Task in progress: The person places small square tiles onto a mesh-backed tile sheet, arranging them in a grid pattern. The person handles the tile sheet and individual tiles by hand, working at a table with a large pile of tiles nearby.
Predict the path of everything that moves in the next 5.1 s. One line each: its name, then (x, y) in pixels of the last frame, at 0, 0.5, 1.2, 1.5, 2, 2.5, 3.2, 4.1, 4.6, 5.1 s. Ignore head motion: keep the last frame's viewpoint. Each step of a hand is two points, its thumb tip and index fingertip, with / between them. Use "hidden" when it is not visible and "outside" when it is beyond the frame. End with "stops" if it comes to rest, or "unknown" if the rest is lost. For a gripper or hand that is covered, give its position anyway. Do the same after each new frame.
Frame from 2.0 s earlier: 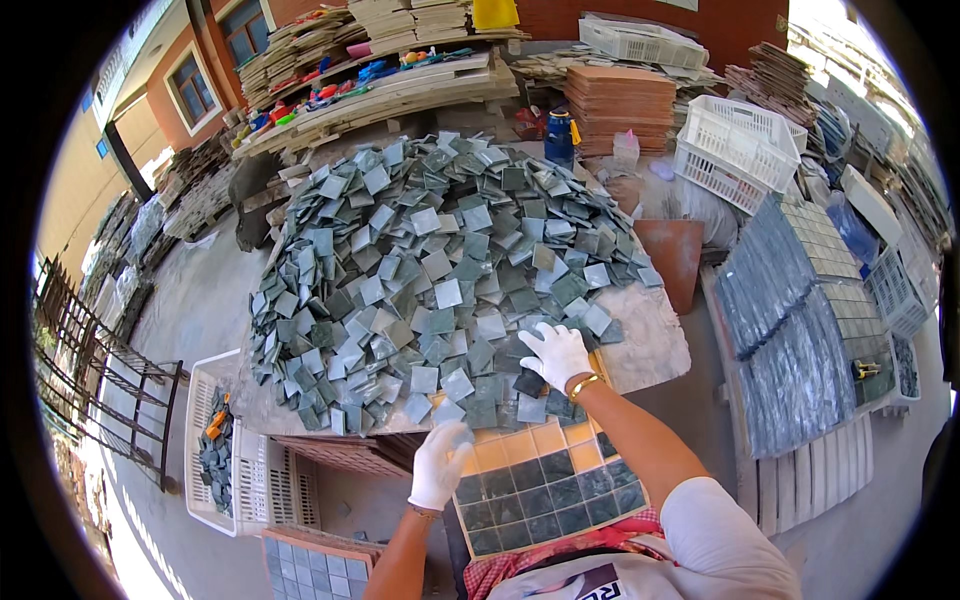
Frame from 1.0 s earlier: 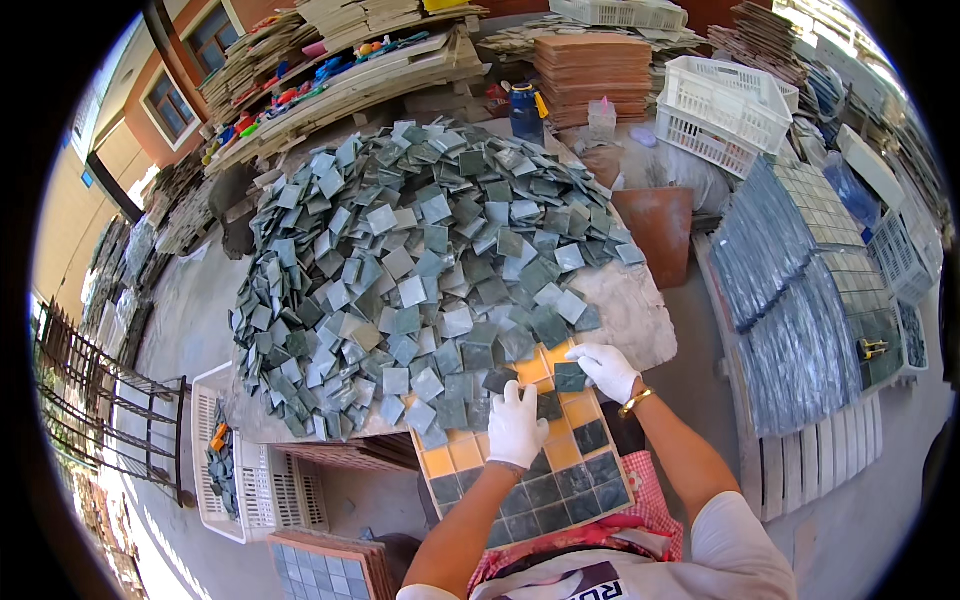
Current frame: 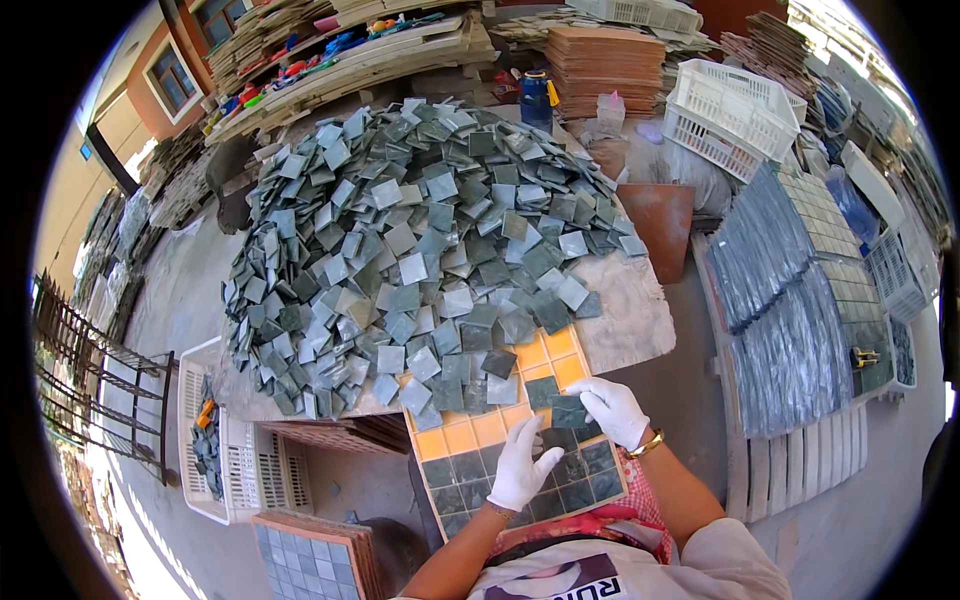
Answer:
dark green square tile: (569, 409) (544, 392) (551, 411) (551, 409) (551, 409) hidden hidden hidden hidden hidden
gray-green square tile: (542, 391) (542, 391) (542, 391) (503, 387) hidden hidden hidden hidden hidden hidden
dark gray square tile: (557, 439) (226, 458) hidden hidden hidden hidden hidden hidden hidden hidden
green square tile: hidden hidden hidden (516, 327) (570, 368) (577, 401) (580, 401) hidden hidden hidden
blue-gray square tile: hidden hidden hidden hidden (519, 332) (519, 332) (519, 332) (569, 371) stops
left hand: (551, 447)/(547, 426) (232, 474)/(217, 462) (500, 409)/(488, 392) (507, 397)/(487, 381) (511, 372)/(489, 358) (586, 460)/(583, 428) (598, 452)/(573, 405) (529, 345)/(526, 333) (537, 383)/(536, 368) (550, 430)/(546, 408)
right hand: (582, 398)/(568, 394) (554, 406)/(544, 379) (550, 412)/(542, 389) (510, 345)/(528, 322) (577, 378)/(565, 354) (586, 398)/(574, 382) (585, 352)/(581, 339) (583, 373)/(566, 356) (583, 368)/(577, 352) (559, 310)/(550, 296)

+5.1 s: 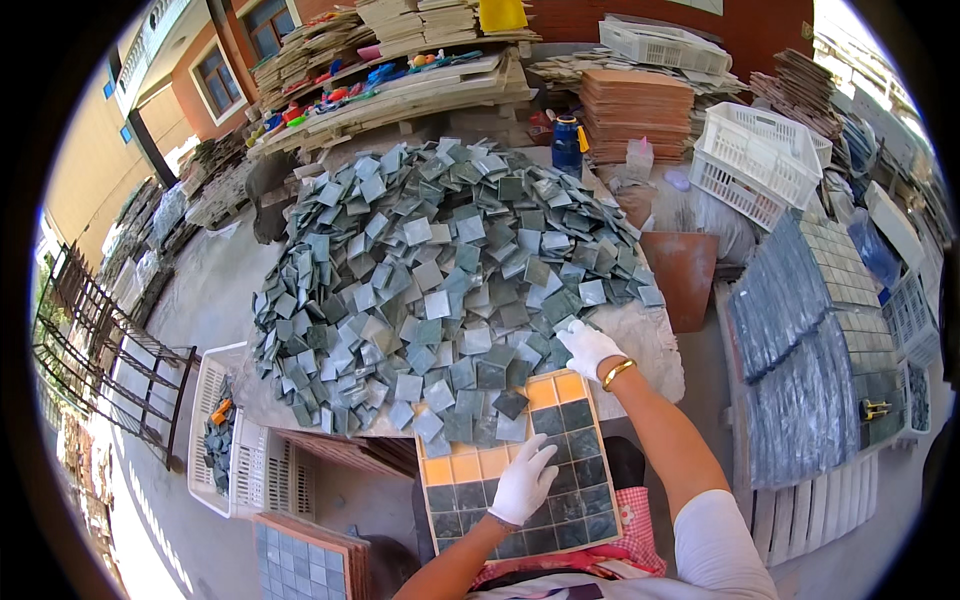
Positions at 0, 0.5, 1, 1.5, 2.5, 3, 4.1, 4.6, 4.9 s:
left hand: (553, 469)/(551, 448) (492, 500)/(491, 487) (533, 451)/(506, 423) (524, 434)/(507, 414) (504, 447)/(499, 421) (509, 476)/(499, 449) (492, 447)/(481, 419) (481, 442)/(478, 406) (454, 467)/(445, 440)
right hand: (573, 355)/(566, 340) (581, 373)/(576, 364) (549, 405)/(564, 379) (542, 382)/(551, 347) (538, 478)/(537, 445) (541, 463)/(536, 440) (539, 435)/(529, 405) (505, 440)/(508, 414) (488, 448)/(492, 417)

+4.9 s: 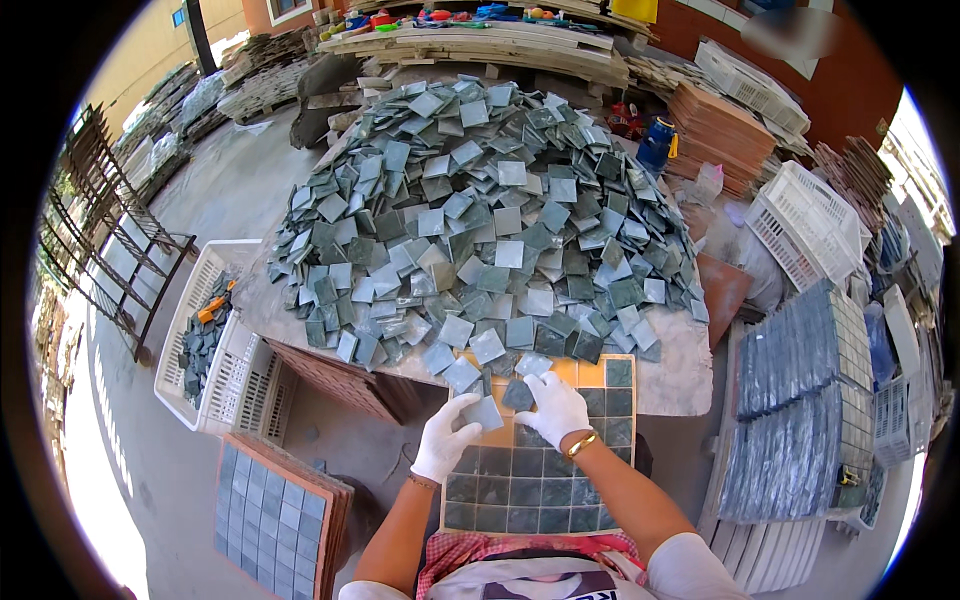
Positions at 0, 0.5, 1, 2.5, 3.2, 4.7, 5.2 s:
light blue-gray square tile: (483, 414) (498, 430) (480, 416) hidden hidden hidden hidden
dark green square tile: (518, 396) (533, 390) (541, 392) (533, 400) hidden hidden hidden
left hand: (482, 427)/(479, 396) (492, 445)/(487, 411) (487, 429)/(484, 407) (511, 442)/(510, 407) (510, 475)/(502, 449) (444, 472)/(421, 447) (456, 472)/(434, 446)
right hand: (519, 414)/(532, 383) (542, 386)/(545, 377) (549, 382)/(542, 373) (541, 431)/(538, 421) (470, 403)/(472, 365) (474, 414)/(473, 407) (477, 439)/(481, 424)

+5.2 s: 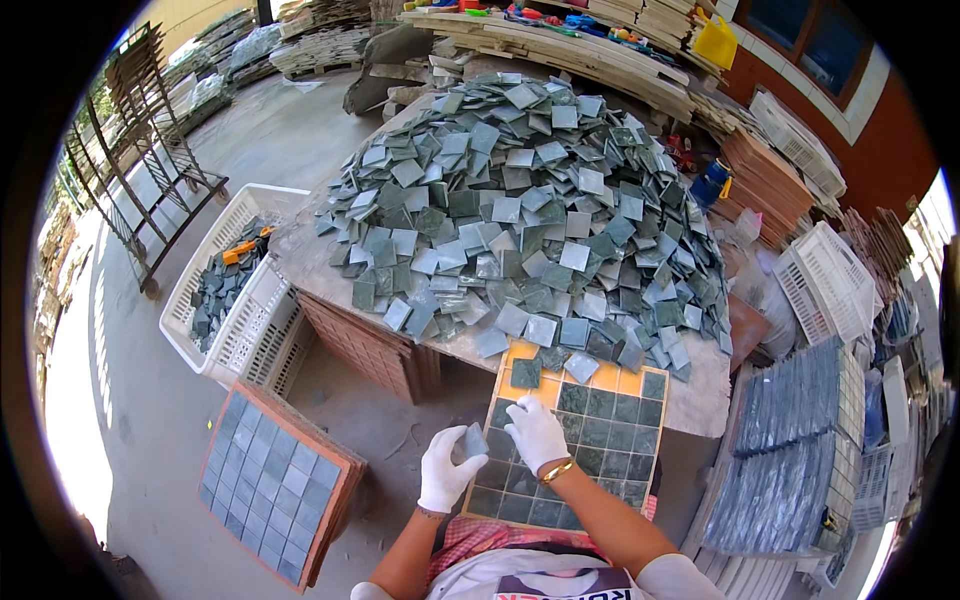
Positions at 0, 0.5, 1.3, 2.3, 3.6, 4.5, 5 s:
light blue-gray square tile: (471, 442) (468, 448) (510, 434) hidden hidden hidden hidden
pale gray-green square tile: hidden hidden hidden hidden (523, 335) (564, 414) hidden
left hand: (483, 459)/(465, 431) (479, 465)/(460, 435) (508, 428)/(515, 427) (541, 434)/(536, 396) (541, 398)/(533, 362) (535, 436)/(528, 406) (202, 313)/(220, 312)
right hand: (507, 429)/(513, 415) (528, 395)/(527, 362) (531, 416)/(533, 413) (542, 374)/(560, 354) (525, 341)/(532, 321) (576, 413)/(562, 408) (545, 418)/(542, 408)

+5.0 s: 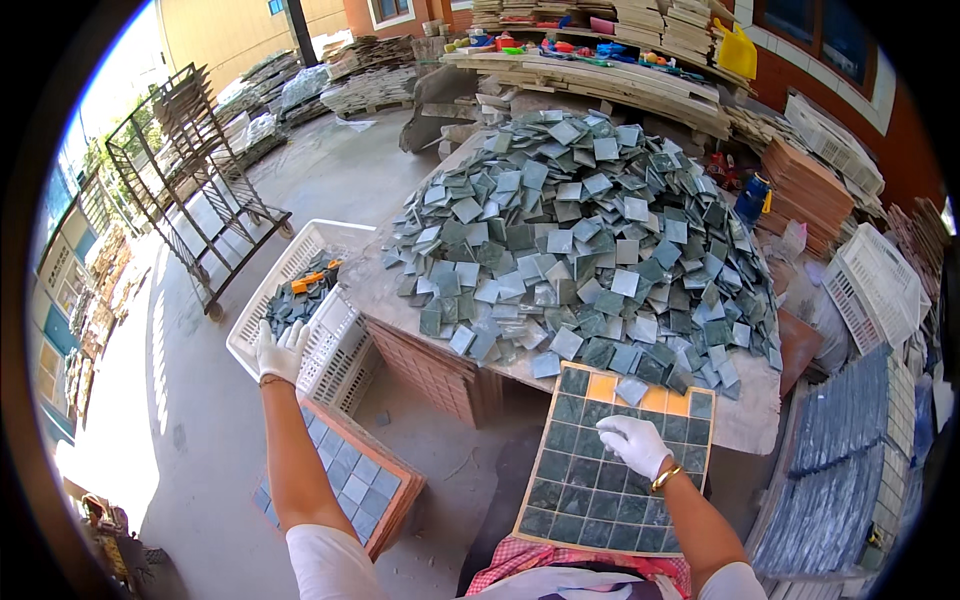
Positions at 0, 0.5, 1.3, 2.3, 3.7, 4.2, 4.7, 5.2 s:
blue-gray square tile: (545, 364) (549, 365) (607, 383) hidden hidden hidden hidden hidden
dark green square tile: hidden hidden hidden hidden (701, 368) (663, 399) (659, 397) hidden
left hand: (281, 326)/(297, 327) (436, 459)/(453, 453) (544, 456)/(551, 444) (615, 424)/(612, 383) (637, 434)/(634, 389) (630, 452)/(626, 407) (646, 450)/(648, 405) (658, 421)/(669, 403)
right hand: (603, 436)/(601, 428) (555, 395)/(562, 362) (607, 383)/(607, 373) (648, 388)/(654, 384) (685, 385)/(707, 358) (662, 409)/(670, 385) (654, 395)/(659, 382) (655, 372)/(659, 351)

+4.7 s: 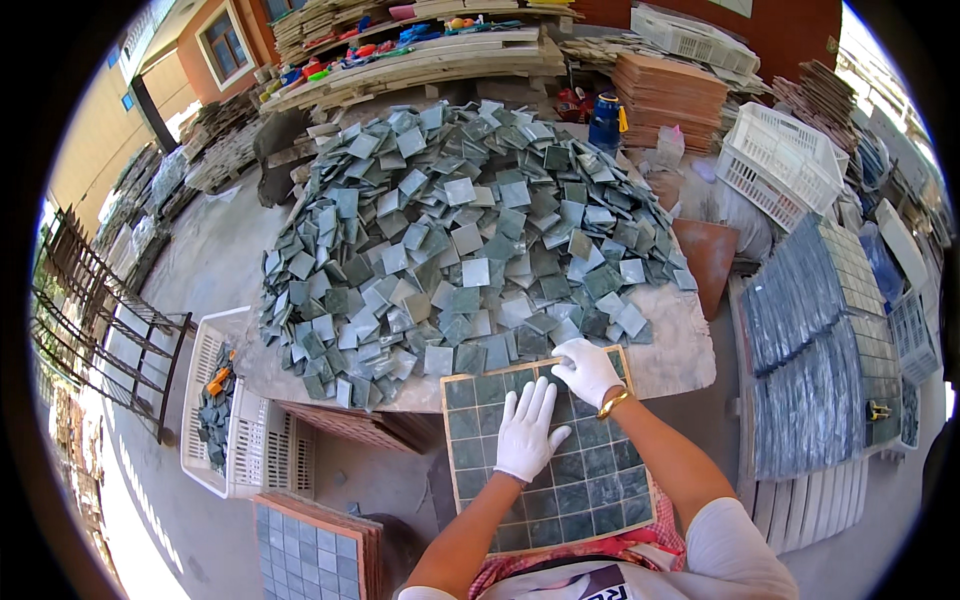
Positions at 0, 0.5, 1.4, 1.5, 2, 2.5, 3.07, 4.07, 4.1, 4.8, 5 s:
left hand: (565, 430)/(546, 387) (566, 396)/(570, 375) (555, 395)/(552, 367) (546, 412)/(536, 380) (524, 456)/(508, 423) (496, 498)/(473, 467) (483, 505)/(466, 476) (589, 537)/(593, 490) (594, 534)/(601, 488) (482, 492)/(453, 462) (483, 483)/(452, 453)
right hand: (550, 373)/(551, 357) (543, 347)/(539, 325) (545, 349)/(541, 345) (553, 337)/(551, 333) (578, 368)/(572, 357) (548, 415)/(562, 365) (587, 396)/(602, 353) (619, 444)/(643, 405) (620, 444)/(644, 406) (490, 555)/(474, 517) (559, 531)/(558, 490)

